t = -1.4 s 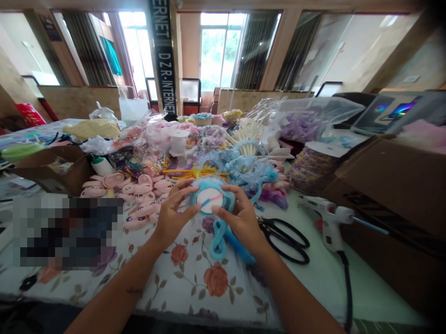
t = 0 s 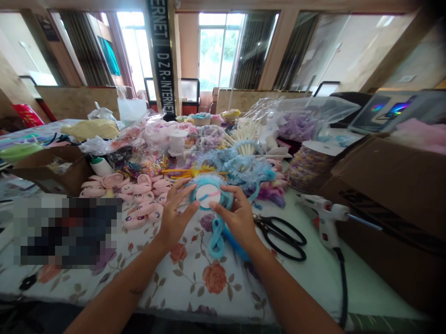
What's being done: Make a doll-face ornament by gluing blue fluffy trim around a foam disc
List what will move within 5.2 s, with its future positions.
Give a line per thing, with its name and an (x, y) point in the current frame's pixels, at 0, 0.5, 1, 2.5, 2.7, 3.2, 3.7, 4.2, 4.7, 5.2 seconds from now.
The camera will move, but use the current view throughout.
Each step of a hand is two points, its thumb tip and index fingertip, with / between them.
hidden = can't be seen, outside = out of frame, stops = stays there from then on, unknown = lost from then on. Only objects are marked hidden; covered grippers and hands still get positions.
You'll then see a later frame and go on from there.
foam disc ornament with blue trim: (208, 193) (206, 197) (206, 198) (200, 204) (200, 205) (202, 202) (203, 198) (201, 195) stops
blue fluffy trim strand: (219, 236) (218, 238) (219, 238) (215, 244) (216, 245) (216, 243) (215, 244) (215, 248) stops
left hand: (197, 201)/(197, 186) (197, 200)/(197, 190) (199, 203)/(199, 190) (200, 205)/(203, 197) (202, 206)/(203, 199) (199, 202)/(200, 193) (191, 196)/(193, 189) (195, 199)/(195, 195) (196, 200)/(196, 194) (197, 204)/(203, 197)
right hand: (212, 201)/(220, 188) (209, 204)/(216, 191) (210, 205)/(216, 192) (205, 211)/(206, 197) (205, 212)/(205, 201) (207, 210)/(211, 200) (209, 205)/(210, 196) (209, 208)/(203, 202) (207, 207)/(200, 202) (206, 207)/(199, 202)

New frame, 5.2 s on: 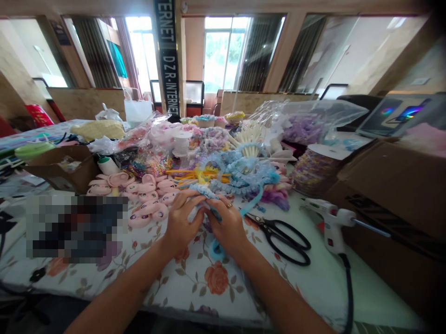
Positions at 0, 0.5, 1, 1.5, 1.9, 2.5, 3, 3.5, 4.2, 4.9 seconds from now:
foam disc ornament with blue trim: (202, 196) (203, 194) (205, 195) (203, 195) (206, 195) (205, 197) (203, 197) (203, 199) (218, 192) (220, 190)
blue fluffy trim strand: (217, 250) (217, 249) (216, 247) (217, 248) (219, 245) (218, 245) (217, 248) (215, 249) (221, 239) (222, 238)
left hand: (200, 205)/(207, 198) (200, 205)/(205, 197) (199, 200)/(197, 190) (199, 206)/(198, 192) (199, 209)/(202, 195) (199, 205)/(199, 191) (197, 205)/(203, 193) (199, 209)/(209, 196) (201, 209)/(205, 195) (206, 210)/(210, 194)
right hand: (210, 208)/(203, 202) (210, 207)/(204, 200) (211, 204)/(209, 196) (211, 205)/(206, 199) (213, 203)/(214, 195) (212, 204)/(211, 198) (209, 205)/(208, 199) (209, 207)/(205, 201) (221, 197)/(230, 191) (223, 196)/(233, 190)

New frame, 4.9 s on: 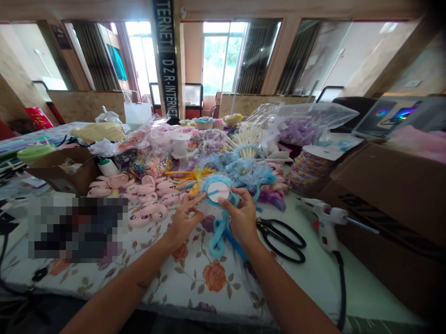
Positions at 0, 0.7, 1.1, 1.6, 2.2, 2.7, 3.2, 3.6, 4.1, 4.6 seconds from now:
foam disc ornament with blue trim: (217, 190) (204, 198) (204, 200) (204, 198) (203, 199) (205, 197) (204, 198) (204, 198) (207, 196) (208, 196)
left hand: (204, 209)/(207, 194) (191, 194)/(191, 198) (191, 196)/(192, 201) (191, 195)/(192, 199) (193, 196)/(191, 200) (185, 191)/(187, 193) (194, 198)/(192, 200) (194, 198)/(193, 201) (195, 198)/(196, 197) (197, 199)/(198, 199)
right hand: (220, 196)/(230, 191) (208, 205)/(217, 195) (207, 206)/(216, 196) (208, 205)/(217, 196) (207, 206)/(212, 198) (209, 203)/(218, 195) (208, 205)/(214, 197) (208, 205)/(216, 197) (211, 202)/(220, 195) (211, 203)/(221, 196)

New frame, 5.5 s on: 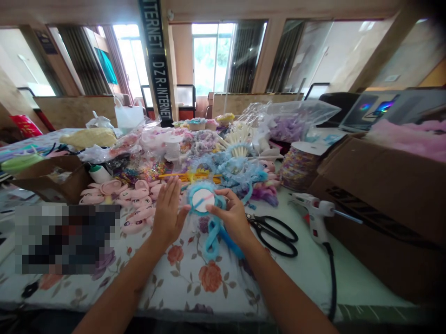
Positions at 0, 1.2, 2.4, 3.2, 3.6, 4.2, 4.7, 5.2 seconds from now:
foam disc ornament with blue trim: (202, 199) (205, 212) (202, 197) (155, 181) (182, 191) (195, 193) (196, 197) (202, 197)
blue fluffy trim strand: (214, 238) (220, 238) (227, 232) (215, 223) (210, 221) (207, 223) (231, 232) (227, 229)
left hand: (192, 209)/(186, 182) (205, 208)/(207, 202) (197, 200)/(191, 181) (161, 185)/(139, 177) (182, 194)/(167, 181) (191, 200)/(191, 197) (188, 202)/(191, 191) (191, 207)/(196, 201)
right hand: (206, 205)/(214, 195) (212, 217)/(214, 197) (211, 204)/(211, 197) (228, 231)/(230, 247) (208, 200)/(211, 201) (204, 198)/(201, 195) (184, 210)/(181, 206) (184, 216)/(180, 208)

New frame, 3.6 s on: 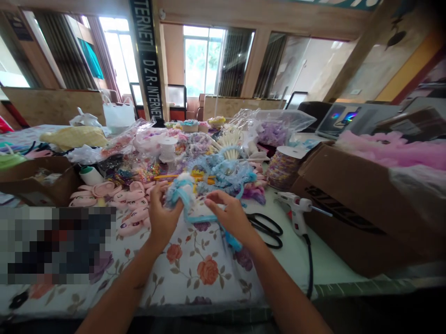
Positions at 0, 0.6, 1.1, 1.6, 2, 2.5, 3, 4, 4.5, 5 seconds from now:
foam disc ornament with blue trim: (180, 192) (193, 193) (194, 197) (200, 197) (199, 199) (197, 199) (199, 200) (207, 205) stops
blue fluffy trim strand: (208, 219) (206, 221) (227, 228) (223, 226) (206, 236) (212, 229) (209, 231) (201, 239) stops
black scissors: (263, 228) (263, 228) (263, 228) (263, 228) (263, 228) (254, 223) (261, 229) (232, 249) stops
left hand: (180, 195)/(165, 182) (190, 200)/(190, 198) (187, 202)/(190, 192) (190, 207)/(195, 201) (194, 204)/(193, 199) (193, 203)/(190, 196) (193, 204)/(193, 196) (197, 210)/(202, 200) (199, 210)/(203, 202) (197, 212)/(202, 208)
right hand: (206, 200)/(208, 201) (202, 199)/(199, 196) (184, 210)/(180, 206) (184, 216)/(179, 208) (219, 222)/(214, 216) (265, 226)/(263, 221) (265, 234)/(272, 235) (236, 243)/(226, 273) stops

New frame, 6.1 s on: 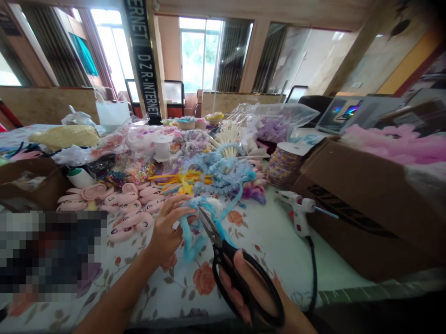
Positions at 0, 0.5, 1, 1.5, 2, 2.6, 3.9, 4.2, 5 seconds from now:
foam disc ornament with blue trim: (203, 209) (203, 213) (204, 214) (204, 215) (203, 215) (204, 216) (164, 189) (175, 194) (185, 201)
blue fluffy trim strand: (194, 248) (192, 250) (192, 251) (192, 251) (192, 250) (192, 251) (213, 223) (215, 221) (218, 232)
black scissors: (229, 260) (234, 260) (233, 259) (236, 259) (236, 260) (237, 259) (257, 240) (245, 219) (276, 235)
left hand: (189, 215)/(196, 213) (192, 219)/(199, 217) (195, 221)/(200, 220) (198, 222)/(201, 222) (198, 223)/(203, 221) (198, 223)/(203, 222) (158, 191)/(149, 185) (171, 198)/(168, 193) (181, 203)/(176, 196)
right hand: (230, 251)/(223, 286) (238, 253)/(238, 289) (235, 260)/(251, 297) (239, 257)/(251, 289) (236, 261)/(254, 287) (236, 257)/(255, 288) (260, 244)/(266, 249) (244, 226)/(243, 223) (227, 205)/(227, 211)

